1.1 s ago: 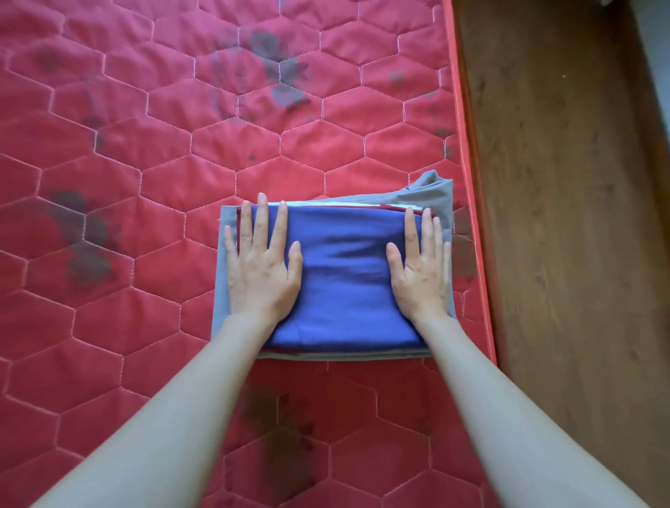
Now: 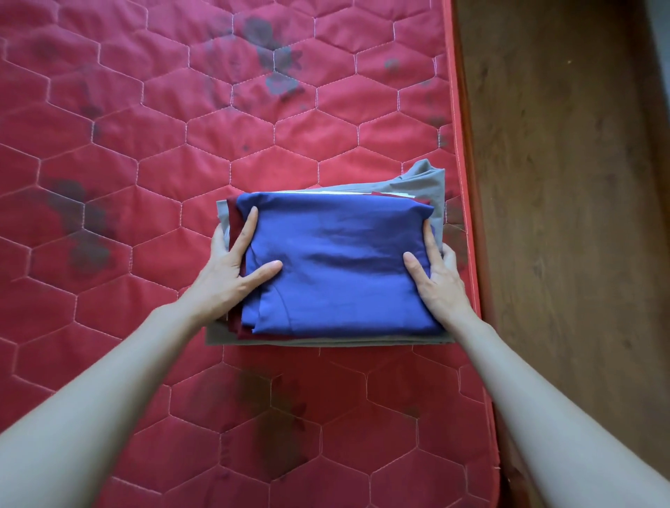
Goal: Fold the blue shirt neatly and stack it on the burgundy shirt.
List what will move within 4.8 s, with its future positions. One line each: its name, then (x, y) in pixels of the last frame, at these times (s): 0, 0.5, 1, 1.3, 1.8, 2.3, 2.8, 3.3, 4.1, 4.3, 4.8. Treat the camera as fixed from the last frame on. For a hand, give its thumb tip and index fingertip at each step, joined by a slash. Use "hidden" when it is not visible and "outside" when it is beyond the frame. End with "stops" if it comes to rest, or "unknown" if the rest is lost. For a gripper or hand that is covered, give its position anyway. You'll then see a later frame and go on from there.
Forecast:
stack of folded shirts (blue, burgundy, grey): (335, 264) (333, 262) (329, 275) (329, 325) (328, 494) hidden hidden hidden hidden hidden hidden
left hand: (279, 263)/(254, 206) (270, 261)/(251, 208) (271, 277)/(244, 221) (271, 338)/(241, 270) outside/(96, 386) unknown
right hand: (406, 253)/(428, 216) (402, 256)/(428, 215) (402, 271)/(428, 230) (408, 318)/(436, 272) outside/(569, 405) unknown

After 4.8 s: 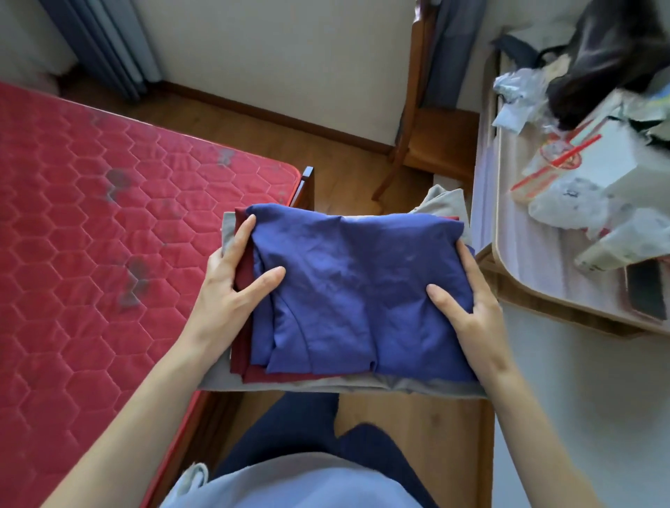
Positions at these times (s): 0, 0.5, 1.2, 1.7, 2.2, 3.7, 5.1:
stack of folded shirts (blue, burgundy, grey): (351, 297) (359, 147) (325, 28) outside outside outside (30, 110)
left hand: (282, 268)/(255, 212) (314, 111)/(290, 79) outside outside outside outside (29, 113)/(24, 126)
right hand: (429, 281)/(459, 239) (413, 115)/(427, 94) outside outside outside outside (5, 111)/outside

